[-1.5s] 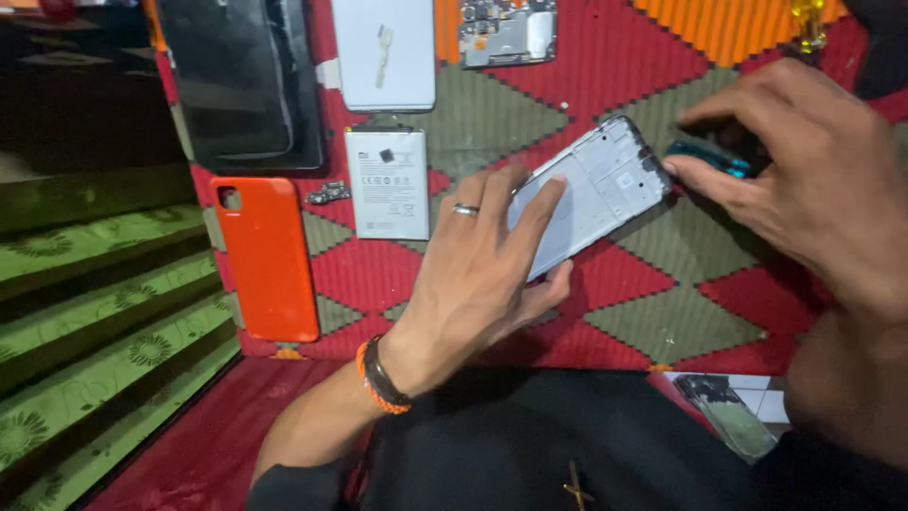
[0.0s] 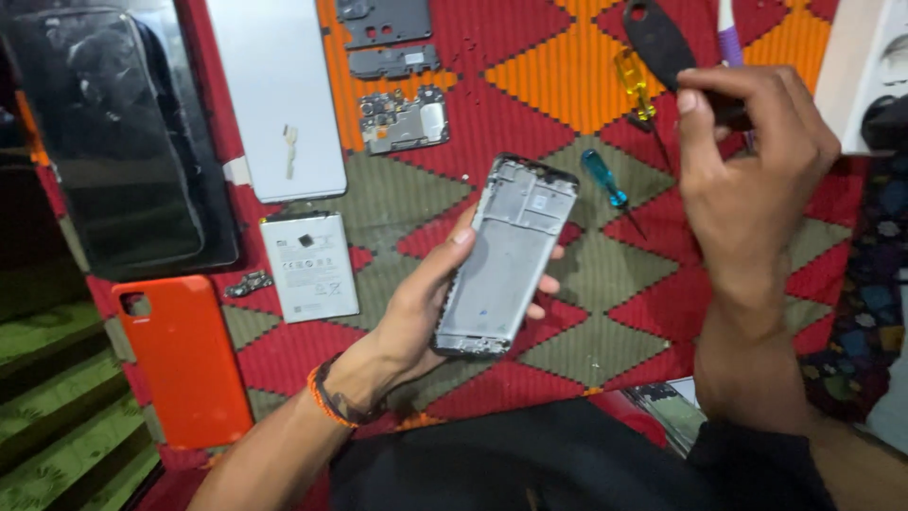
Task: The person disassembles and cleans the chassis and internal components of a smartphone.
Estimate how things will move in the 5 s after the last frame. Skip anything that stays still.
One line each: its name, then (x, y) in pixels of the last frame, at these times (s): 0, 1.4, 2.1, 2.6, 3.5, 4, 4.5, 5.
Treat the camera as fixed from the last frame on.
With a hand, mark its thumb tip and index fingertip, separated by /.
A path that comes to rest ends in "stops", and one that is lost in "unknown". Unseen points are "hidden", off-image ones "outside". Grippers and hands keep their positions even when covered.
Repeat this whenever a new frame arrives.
gray smartphone chassis: (506, 257) (492, 247) (483, 253) (486, 252) (493, 252) (487, 248) stops
white and purple toothbrush: (731, 45) (803, 29) (603, 207) (589, 259) (608, 198) (596, 231) (580, 268) (603, 236)
left hand: (466, 225)/(532, 199) (451, 225)/(510, 174) (500, 315)/(483, 162) (505, 311)/(481, 158) (508, 314)/(487, 166) (495, 300)/(490, 180) stops
right hand: (700, 107)/(695, 89) (807, 82)/(817, 38) (598, 212)/(602, 189) (605, 270)/(581, 259) (625, 207)/(606, 189) (611, 252)/(604, 240) (612, 285)/(590, 270) (633, 269)/(616, 245)

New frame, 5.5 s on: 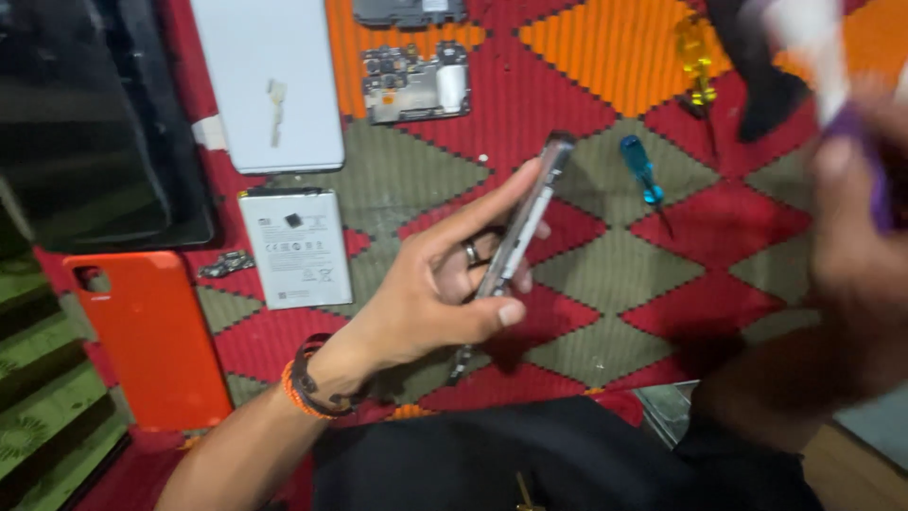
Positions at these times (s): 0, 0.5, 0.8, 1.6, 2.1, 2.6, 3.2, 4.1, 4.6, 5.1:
gray smartphone chassis: (514, 255) (517, 266) (528, 269) (526, 283) (525, 284) (527, 274) (529, 272) (531, 283) (535, 276) (533, 274)
blue-handled screwdriver: (645, 182) (645, 182) (659, 180) (682, 344) (661, 339) (637, 336) (644, 339) (672, 342) (668, 362) (645, 363)
white and purple toothbrush: (843, 121) (789, 83) (766, 99) stops
left hand: (516, 319)/(532, 175) (509, 302)/(549, 196) (512, 306)/(562, 205) (514, 318)/(570, 210) (522, 328)/(571, 220) (526, 323)/(565, 204) (524, 321)/(566, 202) (530, 312)/(568, 223) (536, 313)/(564, 226) (526, 306)/(568, 216)
right hand: (831, 190)/(839, 148) (793, 121)/(829, 97) (653, 202)/(682, 172) (632, 337)/(643, 309) (616, 340)/(649, 318) (616, 325)/(665, 316) (580, 300)/(639, 299) (615, 324)/(649, 310) (647, 341)/(623, 297) (613, 325)/(583, 293)

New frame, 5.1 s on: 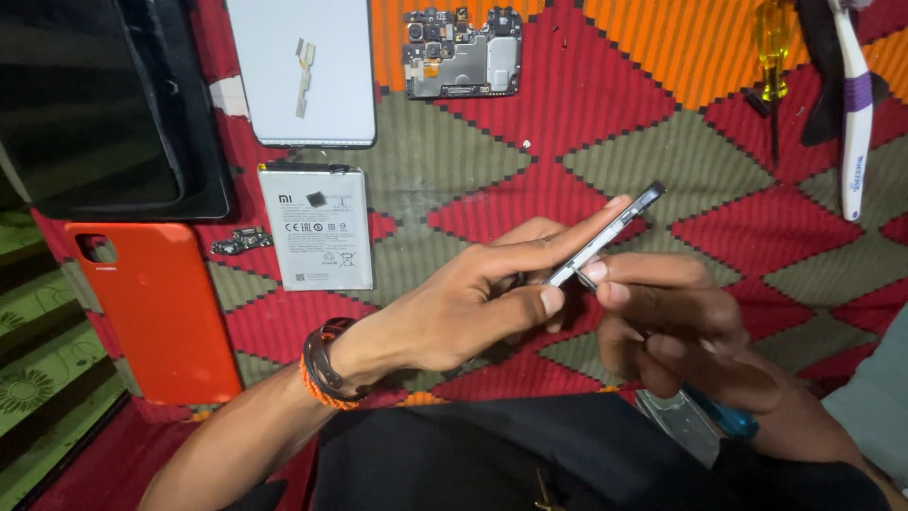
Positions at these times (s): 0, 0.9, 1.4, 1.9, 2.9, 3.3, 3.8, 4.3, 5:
gray smartphone chassis: (565, 273) (573, 288) (577, 295) (583, 298) (581, 297) (580, 300) (580, 297) (576, 296) (568, 315)
blue-handled screwdriver: (681, 380) (760, 386) (756, 375) (740, 393) (733, 387) (733, 396) (744, 409) (768, 386) (732, 448)
left hand: (554, 307)/(612, 211) (568, 339)/(630, 239) (549, 371)/(629, 231) (541, 371)/(628, 238) (546, 354)/(619, 239) (542, 365)/(636, 233) (543, 371)/(632, 259) (546, 371)/(632, 259) (538, 378)/(636, 273)
right hand: (642, 330)/(615, 294) (798, 380)/(747, 339) (713, 332)/(643, 293) (743, 391)/(717, 343) (726, 340)/(627, 309) (699, 348)/(634, 324) (701, 375)/(632, 344) (701, 338)/(630, 321) (632, 422)/(634, 381)

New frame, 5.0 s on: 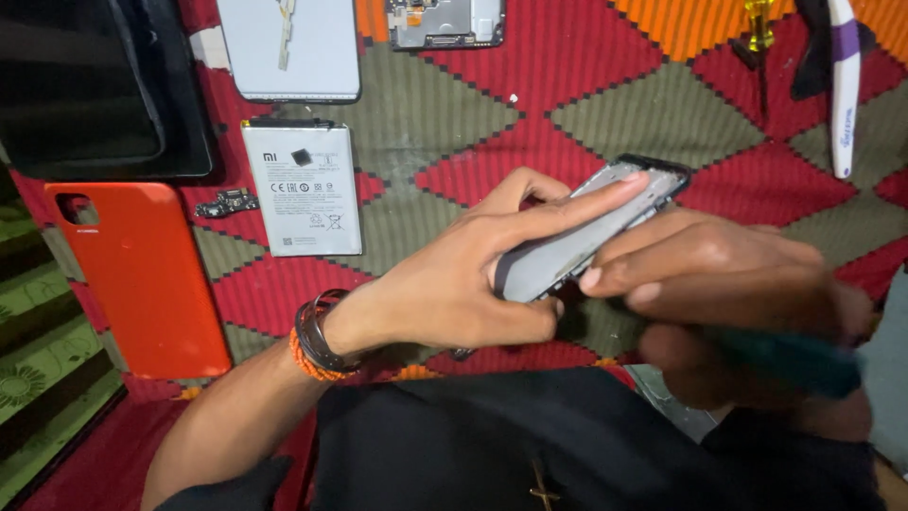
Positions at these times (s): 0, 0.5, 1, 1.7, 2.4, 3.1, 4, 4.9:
gray smartphone chassis: (570, 248) (546, 272) (550, 307) (566, 256) (537, 257) (538, 246) (536, 239) (520, 248)
blue-handled screwdriver: (738, 345) (646, 305) (662, 329) (742, 307) (822, 304) (679, 328) (670, 355) (616, 190)
left hand: (542, 319)/(636, 197) (547, 325)/(612, 225) (559, 353)/(596, 280) (547, 286)/(560, 253) (496, 288)/(533, 246) (505, 278)/(527, 240) (492, 278)/(514, 237) (480, 290)/(504, 245)
right hand: (639, 332)/(639, 297) (568, 329)/(590, 284) (590, 344)/(617, 286) (709, 319)/(695, 268) (851, 365)/(755, 330) (707, 372)/(690, 312) (729, 479)/(679, 373) (583, 187)/(611, 175)

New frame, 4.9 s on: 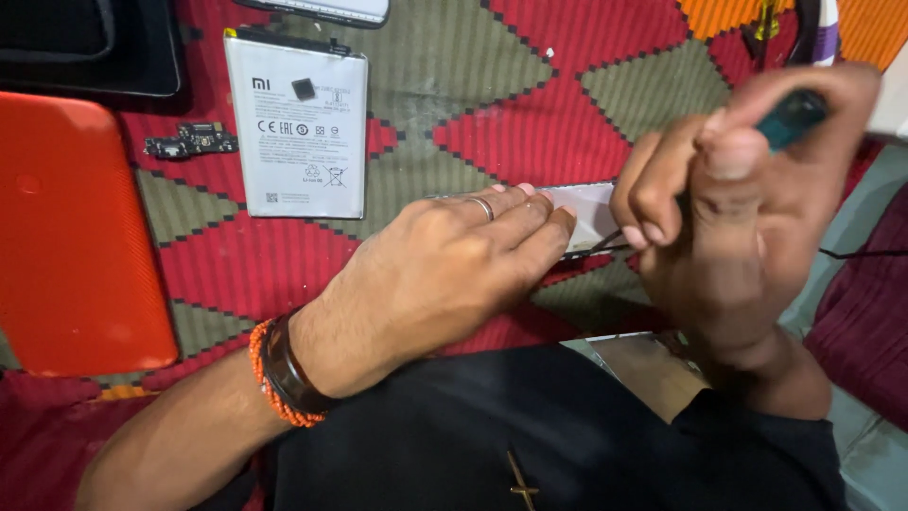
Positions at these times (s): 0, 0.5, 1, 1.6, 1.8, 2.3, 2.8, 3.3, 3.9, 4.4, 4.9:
gray smartphone chassis: (576, 217) (585, 219) (585, 206) (570, 201) (571, 203) (583, 220) (616, 208) (593, 180) (678, 149) (606, 155) (606, 160)
blue-handled screwdriver: (745, 153) (750, 309) (701, 359) (782, 249) (735, 155) (808, 212) (728, 192) (790, 110) (867, 53) (852, 57) (852, 57)
white and purple toothbrush: (827, 45) (827, 45) (827, 45) (827, 45) (827, 45) (827, 45) (827, 45) (827, 45) (827, 45) (859, 46) (721, 190)
left hand: (527, 262)/(556, 214) (524, 263)/(556, 212) (540, 266)/(564, 203) (550, 272)/(561, 209) (549, 269)/(565, 215) (543, 263)/(565, 213) (590, 239)/(652, 180) (546, 185)/(515, 176) (635, 199)/(631, 115) (588, 225)/(577, 140) (608, 254)/(614, 85)
right hand: (727, 146)/(720, 140) (660, 271)/(689, 276) (757, 421)/(683, 344) (678, 223)/(721, 239) (728, 121)/(729, 129) (891, 187)/(806, 205) (689, 177)/(694, 186) (868, 88)/(792, 44) (873, 57)/outside (823, 56)/(870, 59) (691, 184)/(717, 145)

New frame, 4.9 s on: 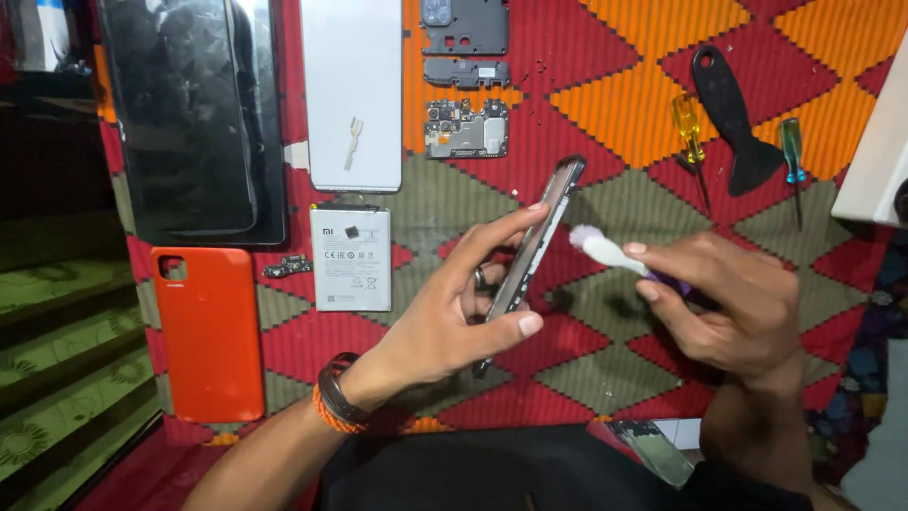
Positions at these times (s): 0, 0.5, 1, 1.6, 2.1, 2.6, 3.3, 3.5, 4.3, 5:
gray smartphone chassis: (531, 261) (537, 264) (536, 257) (549, 252) (558, 243) (555, 245) (567, 275) (543, 257) (526, 266) (522, 262)
white and purple toothbrush: (667, 275) (670, 246) (615, 311) (619, 310) (623, 304) (807, 154) (766, 154) stops
yellow-handled screwdriver: (692, 148) (692, 148) (692, 148) (692, 148) (692, 148) (692, 148) (839, 149) (851, 223) (787, 171) (736, 282)
left hand: (535, 326)/(535, 212) (540, 336)/(550, 219) (537, 331)/(550, 217) (534, 339)/(563, 229) (527, 341)/(559, 230) (536, 338)/(566, 227) (524, 353)/(599, 259) (509, 320)/(559, 234) (488, 329)/(549, 244) (490, 313)/(539, 236)
right hand: (638, 272)/(643, 242) (647, 256)/(652, 219) (616, 325)/(592, 288) (619, 327)/(597, 290) (631, 326)/(603, 289) (789, 187)/(801, 160) (792, 175)/(794, 176) (772, 230)/(789, 226) (769, 198)/(727, 194) (647, 274)/(669, 260)

